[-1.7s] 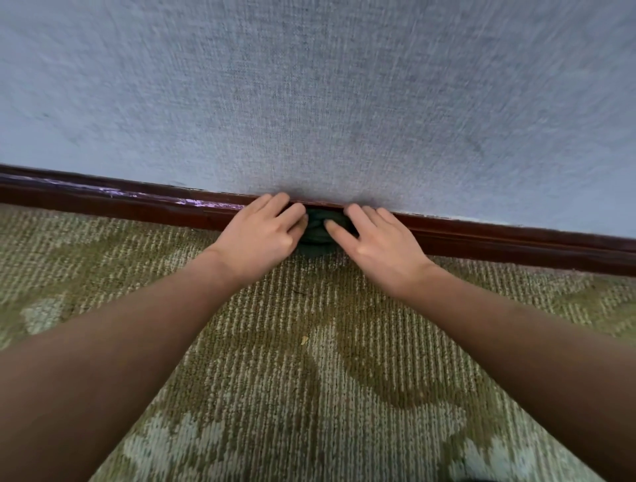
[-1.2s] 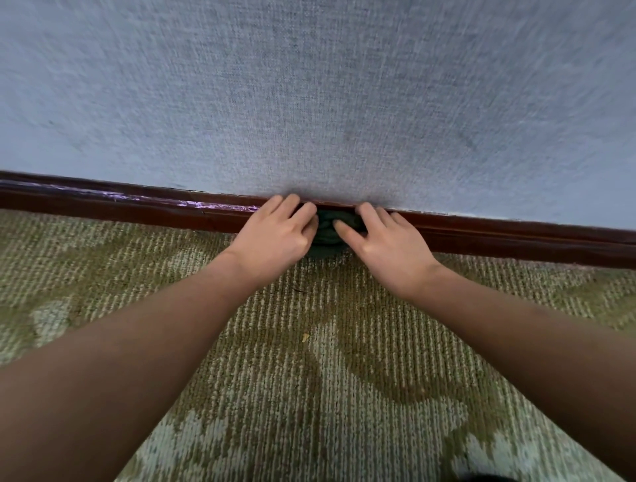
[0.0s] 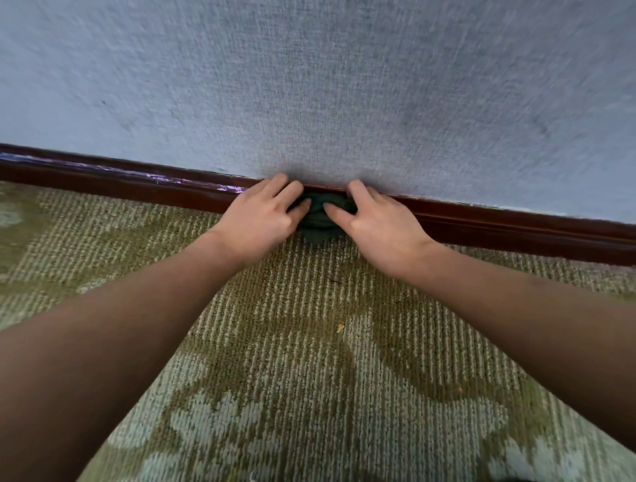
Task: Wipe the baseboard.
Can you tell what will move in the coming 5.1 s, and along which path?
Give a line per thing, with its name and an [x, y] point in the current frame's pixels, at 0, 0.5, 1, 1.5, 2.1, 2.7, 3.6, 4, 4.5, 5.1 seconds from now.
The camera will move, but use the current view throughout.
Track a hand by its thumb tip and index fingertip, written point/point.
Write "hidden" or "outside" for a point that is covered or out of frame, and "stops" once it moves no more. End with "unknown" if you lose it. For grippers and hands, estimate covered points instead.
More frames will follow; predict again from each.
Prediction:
dark green cloth: [320, 215] [363, 217] [322, 207] [297, 211] [315, 216] [345, 219] [330, 217] [355, 222] [312, 215] [274, 212]
left hand: [266, 221]/[291, 197] [320, 218]/[337, 202] [270, 210]/[294, 188] [259, 208]/[275, 191] [272, 231]/[289, 205] [304, 240]/[325, 212] [302, 209]/[314, 193] [322, 217]/[335, 200] [277, 215]/[289, 203] [232, 218]/[251, 197]
right hand: [355, 225]/[324, 192] [376, 221]/[377, 193] [354, 213]/[329, 183] [335, 220]/[303, 185] [351, 227]/[319, 192] [379, 231]/[350, 195] [362, 231]/[333, 195] [411, 254]/[381, 217] [345, 226]/[315, 193] [306, 219]/[282, 193]

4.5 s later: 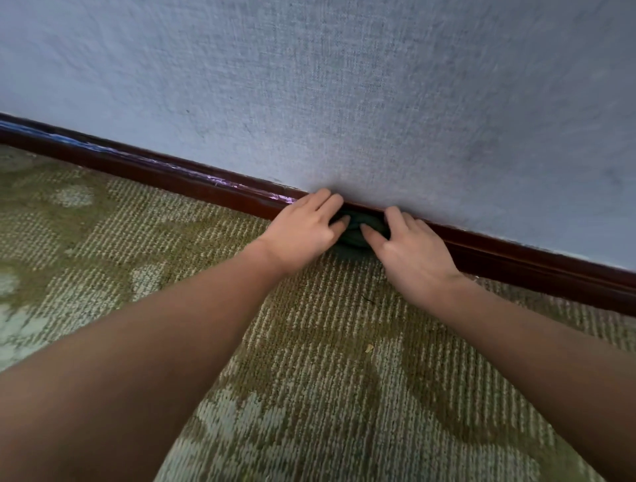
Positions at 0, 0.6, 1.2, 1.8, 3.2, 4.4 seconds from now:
dark green cloth: [356, 234] [319, 225] [313, 221] [310, 222] [324, 222] [322, 229]
left hand: [322, 230]/[334, 219] [279, 226]/[299, 209] [269, 220]/[292, 200] [273, 220]/[290, 205] [286, 222]/[301, 209] [281, 227]/[304, 208]
right hand: [386, 249]/[361, 213] [349, 237]/[329, 208] [349, 239]/[321, 199] [341, 227]/[317, 196] [360, 234]/[333, 199] [363, 249]/[332, 207]

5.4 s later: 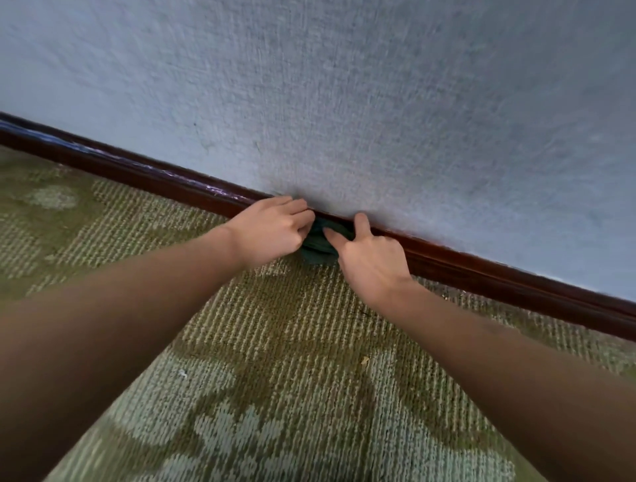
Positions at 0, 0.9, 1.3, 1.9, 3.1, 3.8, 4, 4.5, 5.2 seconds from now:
dark green cloth: [321, 241] [291, 233] [292, 233] [288, 230] [284, 228] [284, 227] [286, 226] [252, 216] [217, 207]
left hand: [277, 234]/[298, 223] [266, 217]/[277, 210] [263, 210]/[281, 208] [263, 223]/[268, 218] [245, 219]/[267, 210] [244, 215]/[267, 207] [247, 212]/[269, 204] [200, 201]/[233, 190] [163, 200]/[196, 184]
right hand: [347, 253]/[326, 221] [316, 240]/[296, 208] [327, 258]/[314, 219] [307, 237]/[298, 205] [327, 269]/[305, 225] [318, 234]/[293, 198] [319, 236]/[297, 201] [284, 225]/[263, 193] [252, 217]/[228, 184]

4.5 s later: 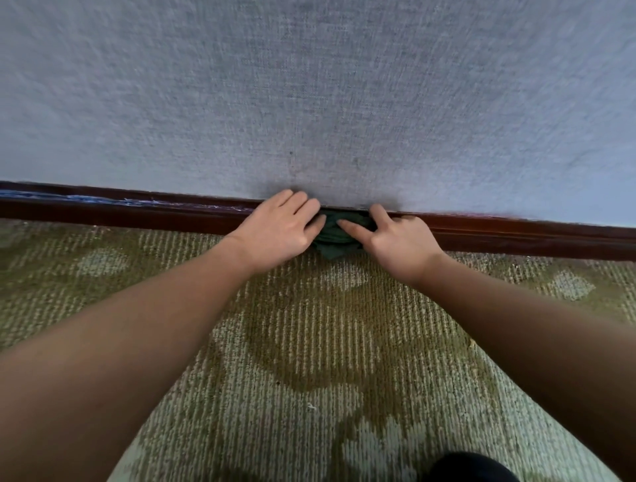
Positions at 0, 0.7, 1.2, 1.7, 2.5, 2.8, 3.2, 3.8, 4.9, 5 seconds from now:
dark green cloth: [334, 233] [296, 231] [304, 233] [304, 232] [303, 232] [288, 232] [260, 230] [299, 233] [248, 229] [262, 227]
left hand: [278, 229]/[310, 211] [237, 237]/[269, 214] [238, 239]/[275, 210] [238, 240]/[270, 214] [254, 237]/[290, 206] [245, 229]/[282, 200] [227, 219]/[257, 198] [264, 226]/[290, 201] [204, 229]/[232, 202] [210, 235]/[237, 210]
right hand: [369, 234]/[338, 207] [333, 233]/[301, 206] [343, 237]/[311, 207] [343, 240]/[311, 208] [340, 235]/[310, 207] [322, 233]/[294, 205] [294, 231]/[265, 205] [331, 236]/[302, 206] [279, 227]/[250, 202] [295, 228]/[264, 201]

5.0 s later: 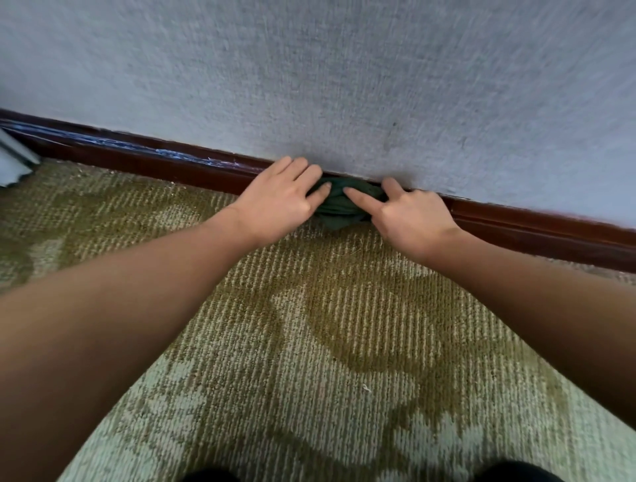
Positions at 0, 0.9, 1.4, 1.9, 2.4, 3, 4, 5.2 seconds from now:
dark green cloth: [339, 202] [299, 197] [338, 205] [282, 189] [319, 192] [324, 202] [311, 199] [258, 190]
left hand: [286, 204]/[315, 181] [240, 194]/[274, 172] [302, 197]/[336, 174] [224, 193]/[257, 166] [258, 198]/[294, 167] [297, 195]/[304, 184] [285, 187]/[296, 178] [224, 173]/[245, 170]
right hand: [372, 208]/[345, 175] [337, 202]/[306, 171] [380, 211]/[347, 176] [321, 194]/[284, 160] [362, 199]/[325, 163] [366, 217]/[330, 178] [352, 205]/[315, 172] [284, 189]/[261, 156]

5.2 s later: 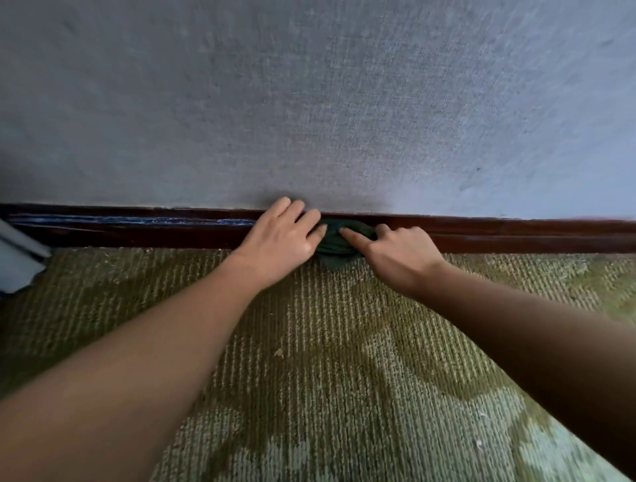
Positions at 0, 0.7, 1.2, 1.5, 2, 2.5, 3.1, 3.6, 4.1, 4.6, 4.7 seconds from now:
dark green cloth: [335, 242] [307, 240] [301, 236] [290, 240] [324, 242] [325, 242] [324, 243] [277, 241] [243, 240] [249, 239] [257, 240]
left hand: [298, 232]/[314, 225] [268, 235]/[284, 225] [245, 237]/[276, 213] [235, 255]/[260, 224] [288, 240]/[313, 212] [293, 238]/[314, 206] [289, 238]/[315, 206] [244, 241]/[269, 208] [209, 244]/[233, 208] [191, 263]/[216, 228] [198, 262]/[223, 227]
right hand: [364, 237]/[333, 209] [339, 238]/[305, 205] [337, 233]/[305, 204] [330, 240]/[292, 209] [365, 240]/[327, 208] [371, 245]/[331, 211] [366, 251]/[330, 215] [324, 244]/[284, 211] [284, 236]/[246, 206] [293, 240]/[252, 208] [304, 242]/[259, 208]

